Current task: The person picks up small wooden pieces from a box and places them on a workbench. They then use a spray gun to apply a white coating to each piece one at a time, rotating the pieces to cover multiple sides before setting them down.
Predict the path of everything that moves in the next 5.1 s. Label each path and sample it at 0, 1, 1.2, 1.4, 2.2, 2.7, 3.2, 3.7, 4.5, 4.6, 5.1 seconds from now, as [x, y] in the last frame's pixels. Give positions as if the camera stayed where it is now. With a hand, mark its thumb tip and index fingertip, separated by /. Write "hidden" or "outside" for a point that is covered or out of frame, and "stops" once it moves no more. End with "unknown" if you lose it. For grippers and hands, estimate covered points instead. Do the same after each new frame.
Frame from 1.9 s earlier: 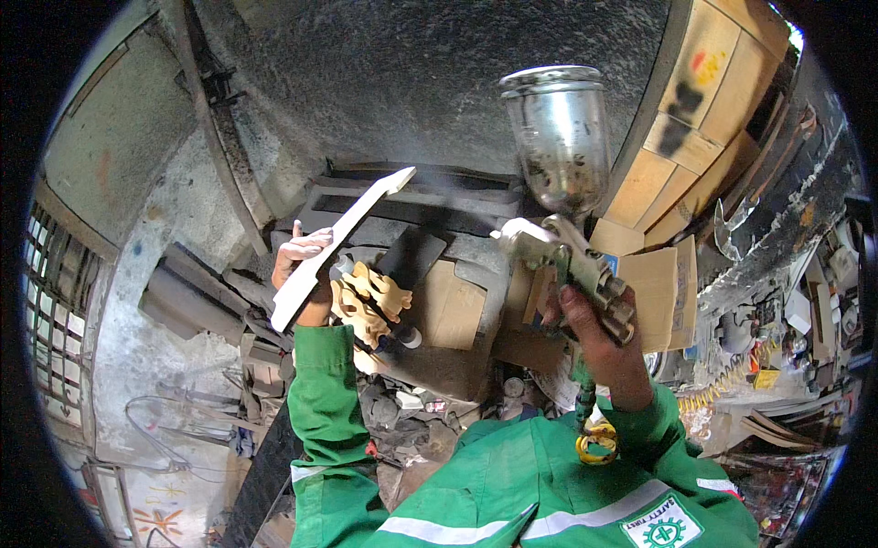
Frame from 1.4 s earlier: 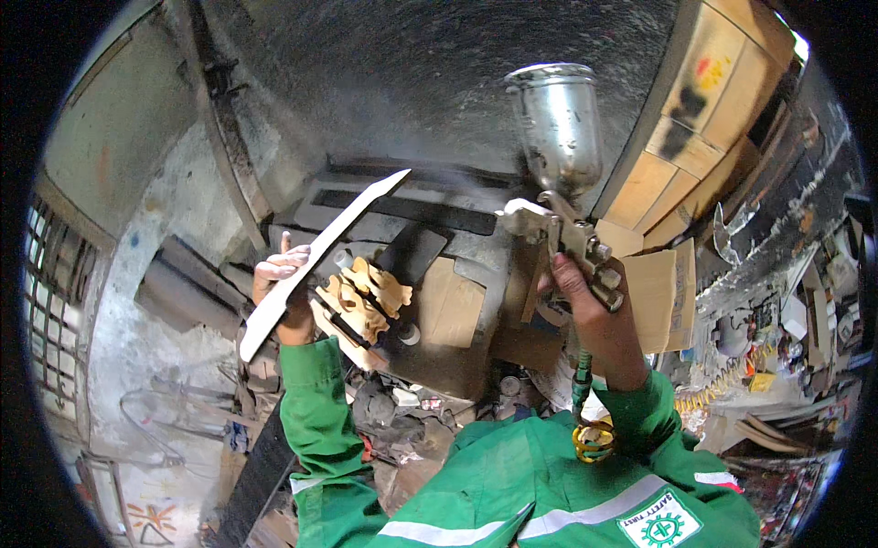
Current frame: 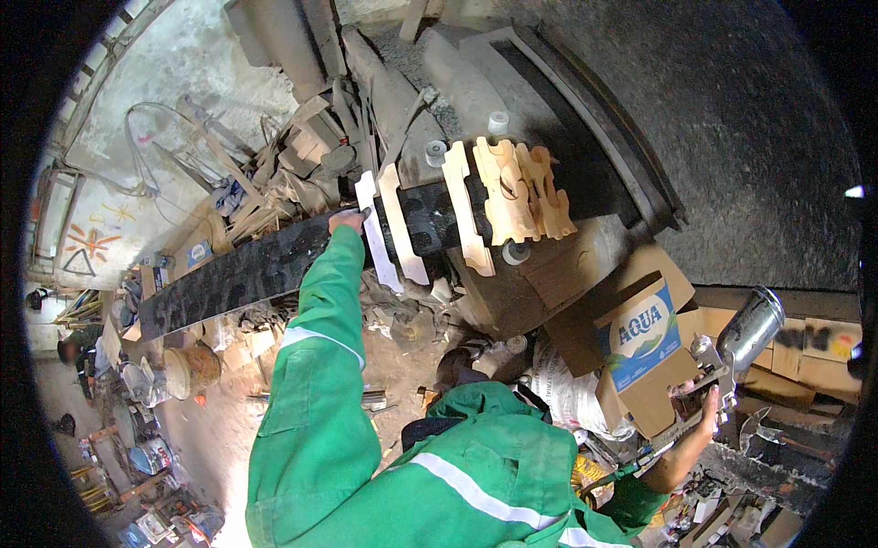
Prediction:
metal spray gun with cup: [724, 367] [721, 366] [721, 371] [721, 374] [721, 381] [728, 408] [736, 406] [768, 418] [794, 412] [796, 419] [784, 409]
long notched wooden piece: [375, 236] [369, 240] [370, 238] [370, 238] [391, 224] stops
long notched wooden piece: [462, 210] [462, 210] [462, 210] [462, 210] [462, 210] [458, 194] [416, 174] [593, 128] [705, 196] [705, 200] [695, 209]
left hand: [365, 208]/[356, 214] [388, 275]/[388, 281] [387, 273]/[388, 279] [389, 273]/[388, 276] [425, 301]/[426, 301] [483, 252]/[452, 238] [399, 211]/[386, 200] [491, 140]/[501, 142] [651, 180]/[656, 185] [650, 189]/[655, 192] [625, 210]/[648, 195]
right hand: [716, 392]/[701, 376] [715, 388]/[702, 374] [716, 393]/[703, 378] [716, 396]/[702, 381] [713, 405]/[700, 390] [716, 431]/[705, 413] [722, 431]/[716, 416] [732, 442]/[735, 425] [768, 433]/[759, 427] [774, 434]/[766, 424] [753, 434]/[753, 425]

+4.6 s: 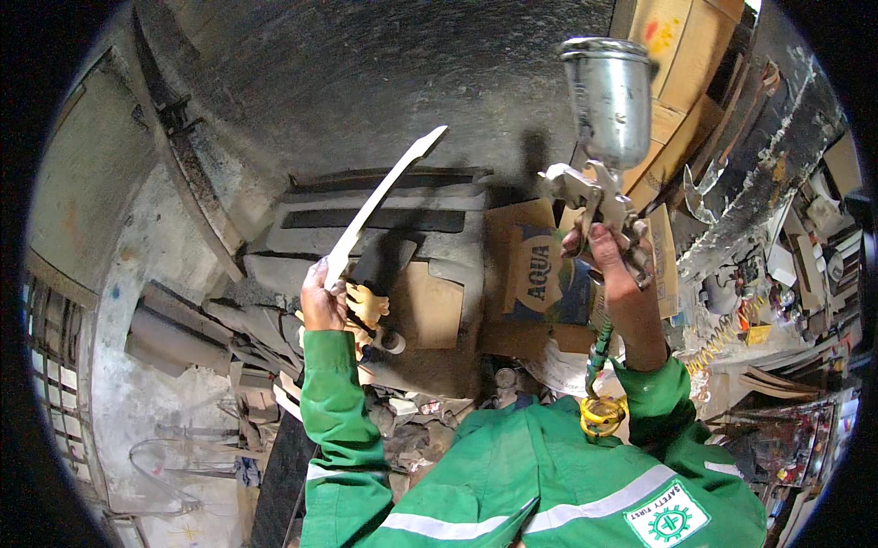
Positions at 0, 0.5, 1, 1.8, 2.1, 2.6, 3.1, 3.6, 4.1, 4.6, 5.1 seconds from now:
metal spray gun with cup: [604, 178] [566, 204] [524, 227] [560, 271] [541, 270] [489, 252] [512, 287] [538, 239] [570, 214] [558, 243] [525, 251]
long notched wooden piece: [375, 200] [379, 213] [386, 204] [316, 258] [311, 221] [389, 224] [331, 220] [353, 209] [352, 223] [304, 244] [322, 259]
left hand: [323, 261]/[333, 255] [335, 283]/[330, 262] [344, 280]/[339, 258] [269, 298]/[267, 303] [318, 296]/[313, 292] [439, 289]/[436, 274] [286, 224]/[289, 223] [323, 238]/[325, 239] [310, 250]/[307, 251] [286, 263]/[276, 259] [304, 271]/[292, 282]
right hand: [595, 228]/[578, 236] [559, 270]/[556, 262] [527, 303]/[531, 288] [570, 375]/[573, 327] [547, 368]/[553, 313] [476, 313]/[478, 284] [520, 331]/[508, 323] [527, 322]/[536, 299] [554, 293]/[557, 275] [559, 318]/[555, 296] [536, 329]/[532, 304]

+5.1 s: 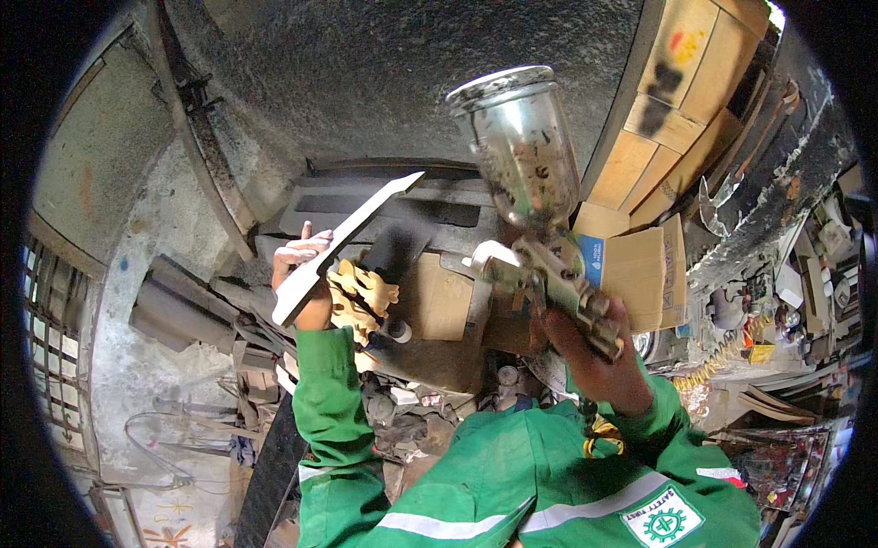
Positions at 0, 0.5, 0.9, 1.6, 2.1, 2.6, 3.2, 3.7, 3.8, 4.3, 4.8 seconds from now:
metal spray gun with cup: [542, 244] [563, 218] [531, 241] [526, 241] [525, 242] [594, 245] [595, 246] [571, 238] [577, 221] [575, 218] [534, 221]
long notched wooden piece: [339, 238] [265, 365] [300, 434] [304, 415] [287, 408] stops
long notched wooden piece: [344, 348] [344, 348] [344, 348] [344, 348] [344, 348] [334, 339] [308, 353] [279, 247] [309, 214] [385, 171] [396, 168]
left hand: [320, 250]/[307, 259] [239, 374]/[241, 373] [288, 421]/[292, 427] [296, 403]/[292, 410] [369, 397]/[367, 393] [383, 357]/[364, 368] [324, 378]/[317, 378] [244, 315]/[248, 318] [263, 282]/[266, 283] [326, 223]/[332, 222] [341, 219]/[346, 216]
right hand: [548, 321]/[545, 296] [576, 268]/[547, 270] [544, 259]/[533, 259] [535, 262]/[527, 264] [536, 259]/[527, 262] [601, 273]/[588, 269] [613, 275]/[592, 272] [578, 311]/[560, 293] [567, 308]/[568, 277] [567, 297]/[573, 275] [532, 309]/[547, 281]

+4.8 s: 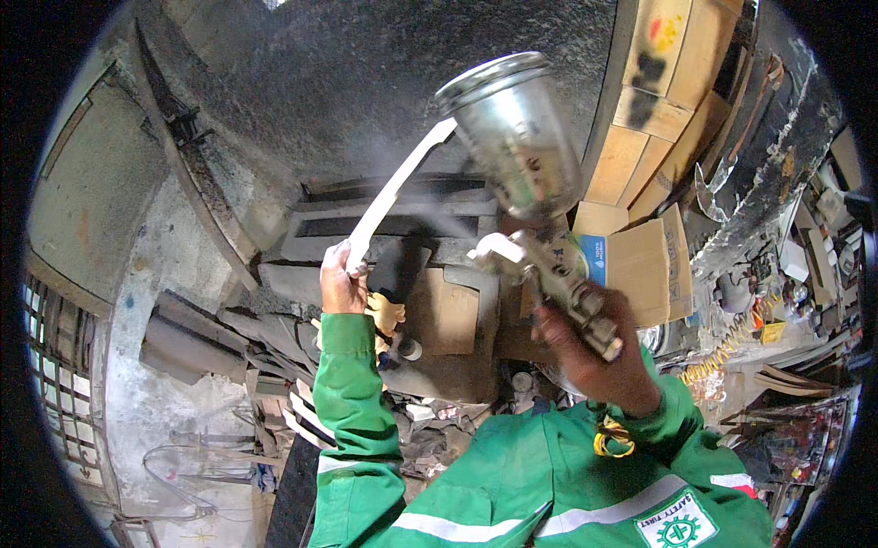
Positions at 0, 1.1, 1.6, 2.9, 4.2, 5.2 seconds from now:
metal spray gun with cup: [535, 233] [527, 234] [623, 213] [509, 259] [587, 234] [554, 269]
long notched wooden piece: [392, 189] [399, 184] [353, 230] [412, 226] [387, 216] [353, 269]
left hand: [343, 244]/[348, 241] [363, 264]/[361, 246] [315, 294]/[314, 294] [448, 284]/[441, 264] [355, 239]/[358, 238] [346, 273]/[337, 278]
right hand: [541, 321]/[553, 292] [531, 314]/[536, 297] [610, 280]/[601, 264] [501, 332]/[503, 292] [572, 314]/[575, 297] [567, 358]/[579, 313]

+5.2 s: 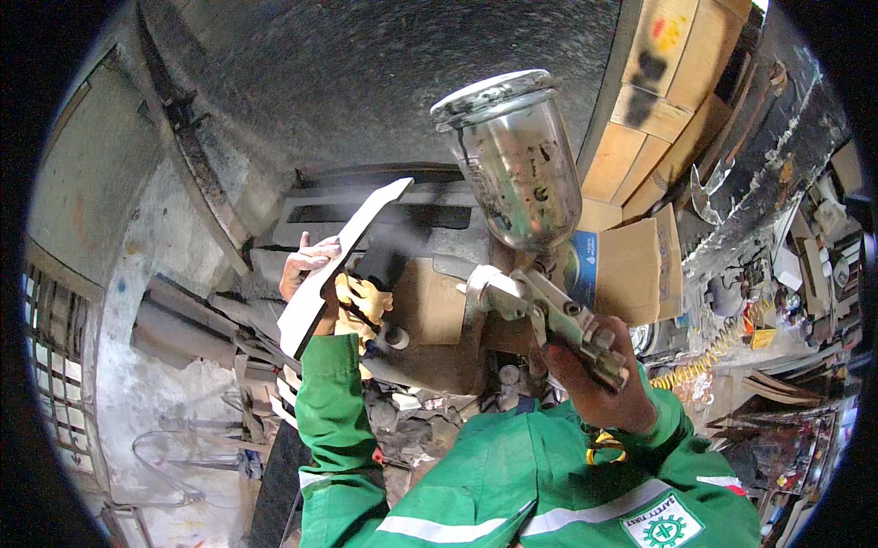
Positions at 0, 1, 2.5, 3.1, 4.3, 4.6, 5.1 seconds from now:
metal spray gun with cup: [535, 263] [546, 267] [528, 271] [565, 265] [522, 257] [596, 197] [630, 215]
long notched wooden piece: [336, 256] [331, 386] [315, 377] stops
long notched wooden piece: [336, 353] [336, 353] [336, 353] [321, 353] [376, 188] [389, 186] [372, 224]
left hand: [329, 261]/[320, 266] [322, 372]/[322, 379] [383, 368]/[391, 367] [362, 372]/[362, 373] [334, 230]/[341, 224] [332, 248]/[339, 241] [326, 285]/[321, 273]
right hand: [544, 355]/[559, 309] [552, 299]/[542, 296] [534, 303]/[529, 299] [577, 297]/[565, 293] [542, 351]/[551, 312] [582, 272]/[585, 261] [621, 273]/[598, 260]

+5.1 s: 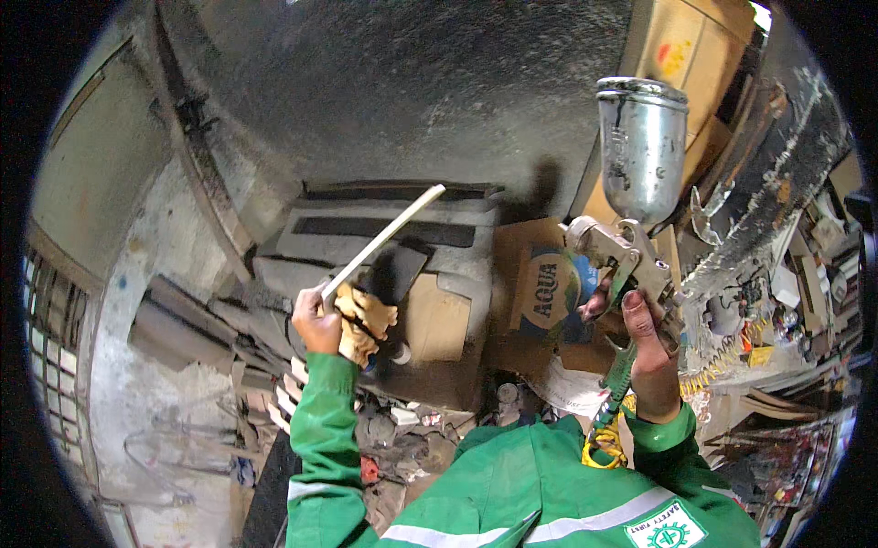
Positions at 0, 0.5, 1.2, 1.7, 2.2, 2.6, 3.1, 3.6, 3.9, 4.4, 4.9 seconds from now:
metal spray gun with cup: [635, 236] [510, 280] [597, 199] [530, 289] [602, 267] [565, 266] [514, 250] [526, 265] [553, 285] [604, 273] [642, 267]
long notched wooden piece: [381, 238] [381, 214] [371, 213] [368, 195] [320, 246] [325, 256] [370, 221] [431, 242] [407, 237] [432, 188] [441, 209]
left hand: [334, 296]/[330, 284] [344, 280]/[343, 265] [331, 295]/[328, 287] [327, 275]/[323, 267] [274, 290]/[274, 298] [271, 295]/[270, 304] [440, 308]/[445, 296] [417, 243]/[417, 233] [365, 211]/[366, 212] [383, 212]/[386, 214] [397, 215]/[392, 216]
right hand: [626, 290]/[605, 278] [520, 360]/[532, 335] [582, 252]/[574, 252] [537, 398]/[535, 355] [603, 377]/[592, 341] [566, 374]/[556, 334] [484, 326]/[497, 285] [511, 333]/[519, 303] [550, 342]/[540, 325] [586, 351]/[593, 328] [618, 323]/[620, 319]

